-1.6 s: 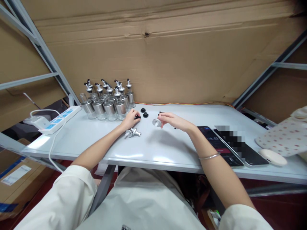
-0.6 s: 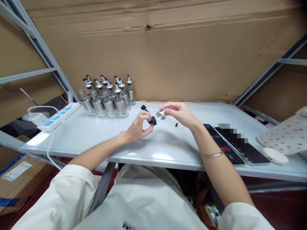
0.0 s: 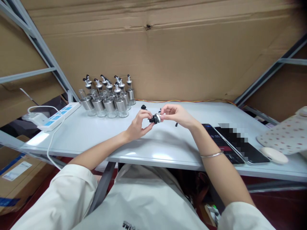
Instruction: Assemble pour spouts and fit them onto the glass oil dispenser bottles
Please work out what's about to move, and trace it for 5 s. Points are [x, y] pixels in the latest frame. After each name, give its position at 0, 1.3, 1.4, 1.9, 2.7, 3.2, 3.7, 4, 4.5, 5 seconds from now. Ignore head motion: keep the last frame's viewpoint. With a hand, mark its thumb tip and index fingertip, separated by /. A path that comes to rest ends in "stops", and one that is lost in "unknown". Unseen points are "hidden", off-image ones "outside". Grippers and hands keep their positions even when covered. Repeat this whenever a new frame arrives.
silver pour spout body: [159, 118] [157, 121] [157, 122] [162, 118] [158, 118] [157, 118] [155, 120] [154, 121] [153, 121] [154, 125]
left hand: [153, 124]/[152, 118] [154, 126]/[155, 125] [154, 127]/[155, 126] [155, 121]/[157, 114] [156, 120]/[155, 118] [158, 123]/[155, 118] [158, 126]/[151, 121] stops
right hand: [159, 117]/[162, 115] [158, 124]/[163, 120] [157, 125]/[162, 121] [164, 119]/[163, 116] [157, 122]/[158, 118] [158, 123]/[158, 118] [159, 126]/[157, 119] [156, 126]/[155, 119] [154, 127]/[155, 119] [157, 128]/[156, 121]

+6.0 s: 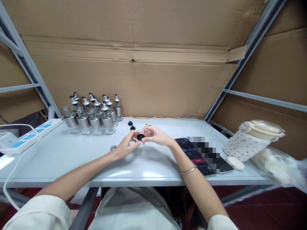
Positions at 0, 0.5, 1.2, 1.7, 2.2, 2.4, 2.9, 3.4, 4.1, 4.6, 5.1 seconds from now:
silver pour spout body: [141, 135] [141, 136] [143, 134] [142, 136] [143, 138] [144, 139] [143, 138] [152, 131] [150, 132] [146, 137] [144, 136]
black rubber stopper: [140, 137] [140, 139] [141, 139] [141, 141] [143, 142] [144, 144] [142, 141] [152, 135] [149, 136] [146, 142] [145, 141]
left hand: [141, 141]/[141, 135] [142, 143]/[138, 140] [141, 142]/[142, 136] [140, 143]/[141, 138] [143, 146]/[142, 140] [143, 147]/[143, 142] [139, 142]/[141, 137] [118, 162]/[126, 142] [142, 147]/[140, 135] [143, 143]/[144, 139] [142, 141]/[142, 136]
right hand: [141, 141]/[144, 135] [141, 143]/[146, 139] [141, 144]/[148, 137] [142, 135]/[142, 131] [141, 133]/[142, 136] [141, 135]/[143, 138] [143, 131]/[145, 135] [150, 124]/[152, 129] [148, 126]/[150, 130] [142, 133]/[141, 134] [140, 131]/[141, 132]

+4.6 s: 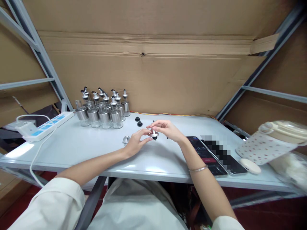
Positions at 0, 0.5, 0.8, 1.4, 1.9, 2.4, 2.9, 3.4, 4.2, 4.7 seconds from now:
black spout lever: [156, 123] [156, 123] [156, 123] [154, 123] [154, 124] [153, 126] [152, 126] [152, 127] [150, 124] [150, 124]
left hand: [151, 139]/[152, 134] [150, 136]/[150, 132] [148, 134]/[149, 131] [147, 135]/[149, 132] [150, 137]/[153, 137] [149, 137]/[153, 137] [148, 136]/[152, 136] [148, 136]/[152, 136] [146, 134]/[149, 132] [146, 135]/[148, 121]
right hand: [151, 129]/[150, 129] [149, 126]/[149, 128] [155, 116]/[154, 117] [153, 130]/[151, 133] [153, 125]/[155, 124] [151, 127]/[152, 126] [151, 127]/[150, 126] [151, 126]/[150, 127] [150, 129]/[148, 124] [150, 129]/[147, 123]

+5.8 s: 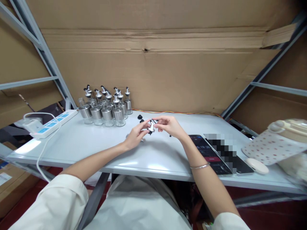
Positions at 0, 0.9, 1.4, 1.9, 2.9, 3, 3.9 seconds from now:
silver pour spout body: [151, 127] [149, 126] [150, 126] [150, 126] [157, 116] [157, 116] [164, 109]
black rubber stopper: [150, 132] [149, 131] [149, 132] [149, 131] [155, 121] [155, 121] [163, 116]
black spout lever: [153, 121] [150, 120] [150, 121] [151, 121] [160, 112] [160, 112] [166, 105]
glass oil bottle with steel sleeve: [107, 115] [107, 115] [107, 115] [107, 115] [107, 115] [108, 116] [142, 135]
left hand: [148, 131]/[151, 120] [147, 129]/[148, 118] [147, 130]/[148, 120] [147, 130]/[148, 119] [108, 103]/[100, 97] [109, 105]/[102, 99] [147, 120]/[141, 110]
right hand: [153, 126]/[151, 121] [150, 133]/[146, 118] [150, 132]/[148, 122] [150, 132]/[152, 125] [154, 120]/[155, 116] [154, 119]/[156, 116] [165, 110]/[163, 113]

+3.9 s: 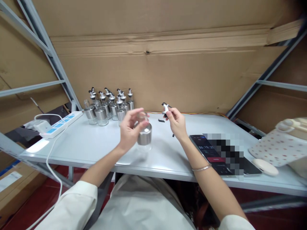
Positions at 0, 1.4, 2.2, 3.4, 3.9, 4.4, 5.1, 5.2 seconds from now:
silver pour spout body: [166, 109] [164, 123] [163, 128] [120, 119] [105, 104] [106, 102] stops
black rubber stopper: [166, 116] [162, 130] hidden hidden hidden hidden hidden hidden
black spout lever: [168, 105] [166, 118] [166, 123] hidden hidden hidden hidden hidden
glass oil bottle with steel sleeve: [144, 133] [157, 149] [159, 149] [124, 139] [110, 118] stops
left hand: [149, 120]/[143, 110] [160, 120]/[166, 137] [159, 124]/[161, 133] [124, 120]/[119, 120] [107, 103]/[107, 106] [108, 103]/[104, 99] [144, 145]/[146, 138] [144, 143]/[147, 138]
right hand: [167, 110]/[165, 113] [167, 125]/[158, 123] [162, 129]/[162, 130] [175, 142]/[177, 134] [153, 148]/[155, 155] stops

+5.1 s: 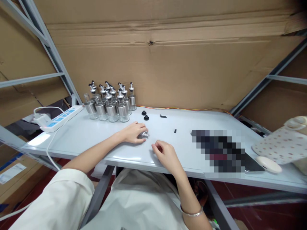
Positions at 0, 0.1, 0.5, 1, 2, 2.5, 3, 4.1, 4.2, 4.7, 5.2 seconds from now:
silver pour spout body: [145, 134] [145, 134] [157, 136] [158, 141] [160, 141] [158, 139] [158, 140] [159, 139] [159, 140] [160, 142] [161, 143]
small black spout tip: [175, 132] [175, 132] [175, 132] [175, 132] [175, 132] [175, 132] [172, 133] [165, 136] stops
left hand: [145, 140]/[147, 133] [146, 138]/[148, 133] [156, 136]/[155, 136] [160, 143]/[157, 144] [162, 144]/[163, 146] [160, 141]/[162, 143] [161, 142]/[161, 144] [160, 143]/[160, 146] [161, 144]/[161, 146] [162, 148]/[159, 150] [162, 147]/[157, 150]
right hand: [153, 145]/[156, 153] [153, 145]/[156, 152] [161, 138]/[161, 139] [160, 138]/[159, 141] [175, 134]/[169, 136] [174, 139]/[176, 134] [172, 139]/[176, 130] [167, 136]/[165, 139] [168, 135]/[166, 136] [165, 135]/[165, 135] [166, 136]/[165, 138]

